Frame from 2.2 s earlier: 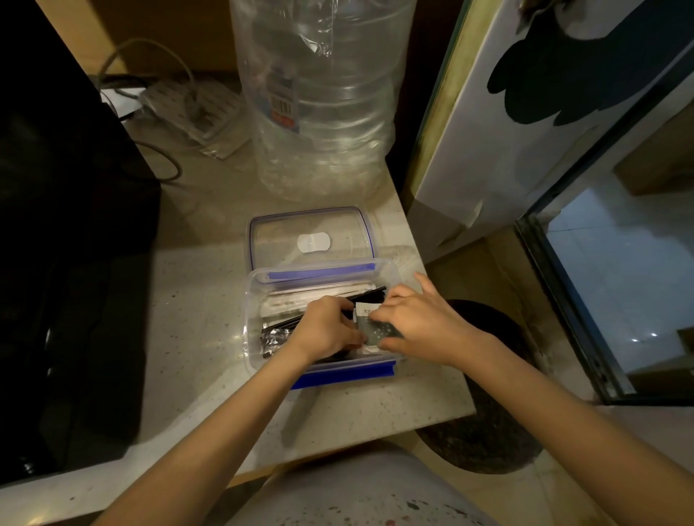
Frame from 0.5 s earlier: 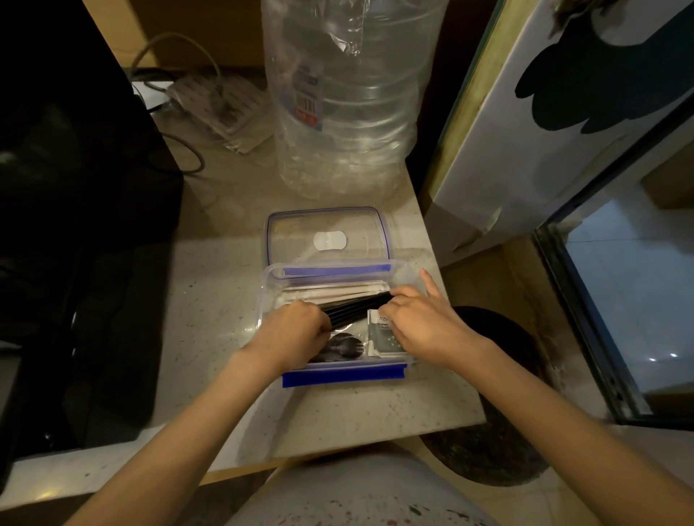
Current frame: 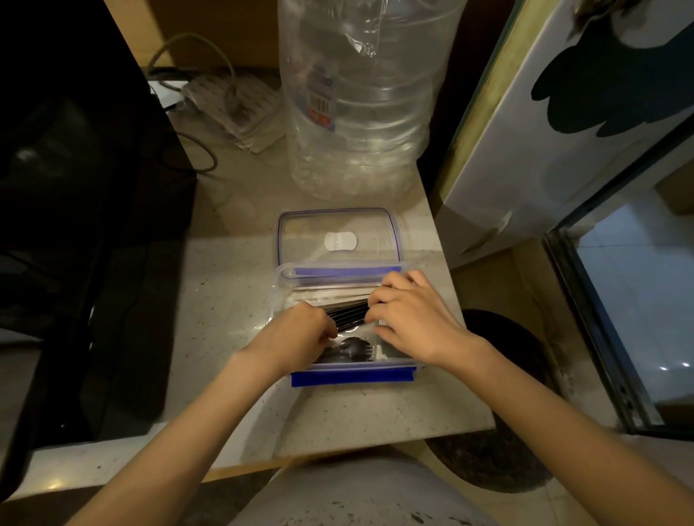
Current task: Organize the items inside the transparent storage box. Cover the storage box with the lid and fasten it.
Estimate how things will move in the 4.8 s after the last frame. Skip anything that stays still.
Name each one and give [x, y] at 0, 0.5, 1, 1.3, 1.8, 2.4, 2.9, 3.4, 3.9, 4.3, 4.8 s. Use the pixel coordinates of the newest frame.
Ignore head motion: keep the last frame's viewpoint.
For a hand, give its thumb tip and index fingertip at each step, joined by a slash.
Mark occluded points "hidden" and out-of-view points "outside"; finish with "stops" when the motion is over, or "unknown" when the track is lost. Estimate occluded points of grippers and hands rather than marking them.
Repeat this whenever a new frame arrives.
left hand: [333, 335]/[339, 337] [335, 353]/[335, 355] [327, 323]/[329, 327] [331, 324]/[333, 327] [326, 337]/[328, 335] [333, 344]/[331, 344] [338, 324]/[337, 306] [316, 320]/[320, 317] [328, 317]/[328, 313] [306, 236]/[308, 232] [276, 249]/[271, 240]
right hand: [364, 323]/[354, 313] [359, 355]/[380, 366] [357, 332]/[350, 335] [352, 341]/[342, 325] [352, 354]/[340, 332] [352, 345]/[348, 332] [409, 297]/[393, 299] [397, 314]/[380, 313] [416, 276]/[397, 264] [414, 236]/[405, 227] [403, 247]/[404, 252]

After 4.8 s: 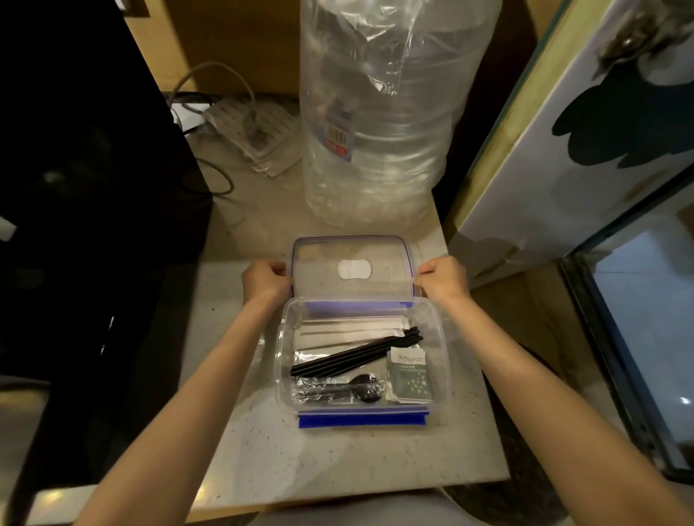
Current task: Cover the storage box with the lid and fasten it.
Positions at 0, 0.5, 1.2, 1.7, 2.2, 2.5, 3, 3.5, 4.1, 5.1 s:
clear lid with blue seal: [354, 269] [353, 226] [364, 346] [364, 346] [363, 345] [364, 352] [364, 342] stops
left hand: [288, 277]/[283, 267] [270, 240]/[264, 224] [279, 348]/[274, 336] [286, 346]/[276, 332] [292, 348]/[289, 331] [371, 441]/[359, 390] [345, 426]/[355, 385] [353, 423]/[357, 390] [354, 347]/[347, 335] [354, 303]/[334, 298]
right hand: [417, 278]/[417, 283] [438, 239]/[434, 237] [444, 340]/[451, 316] [442, 333]/[446, 312] [437, 330]/[442, 306] [387, 414]/[385, 374] [395, 421]/[388, 374] [393, 413]/[385, 373] [385, 355]/[387, 347] [373, 302]/[372, 279]

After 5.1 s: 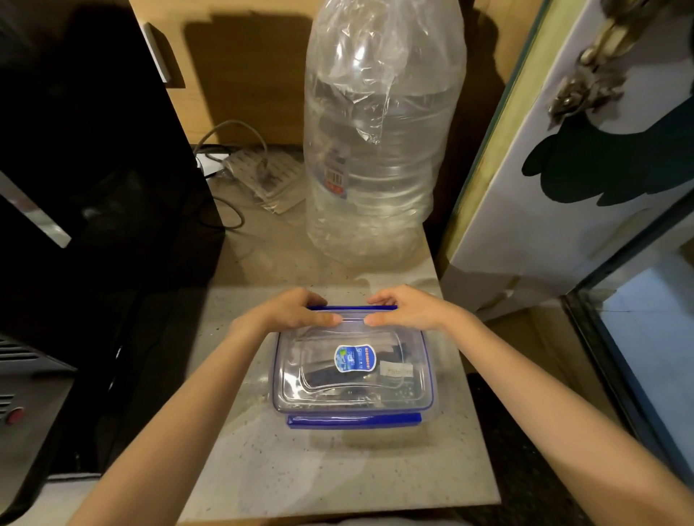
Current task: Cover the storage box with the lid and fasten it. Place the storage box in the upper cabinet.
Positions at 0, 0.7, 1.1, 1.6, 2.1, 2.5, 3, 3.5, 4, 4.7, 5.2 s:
clear storage box with blue latches: [354, 367] [354, 367] [361, 357] [364, 338] [377, 234] hidden hidden hidden hidden hidden hidden
clear lid with blue seal: [355, 359] [355, 359] [361, 346] [361, 326] [373, 203] hidden hidden hidden hidden hidden hidden
left hand: [345, 321]/[328, 319] [340, 315]/[337, 306] [329, 329]/[311, 294] [354, 425]/[323, 326] [378, 328]/[319, 203] outside unknown
right hand: [363, 321]/[364, 302] [363, 318]/[358, 306] [381, 312]/[382, 310] [401, 326]/[414, 325] [444, 220]/[439, 212] unknown

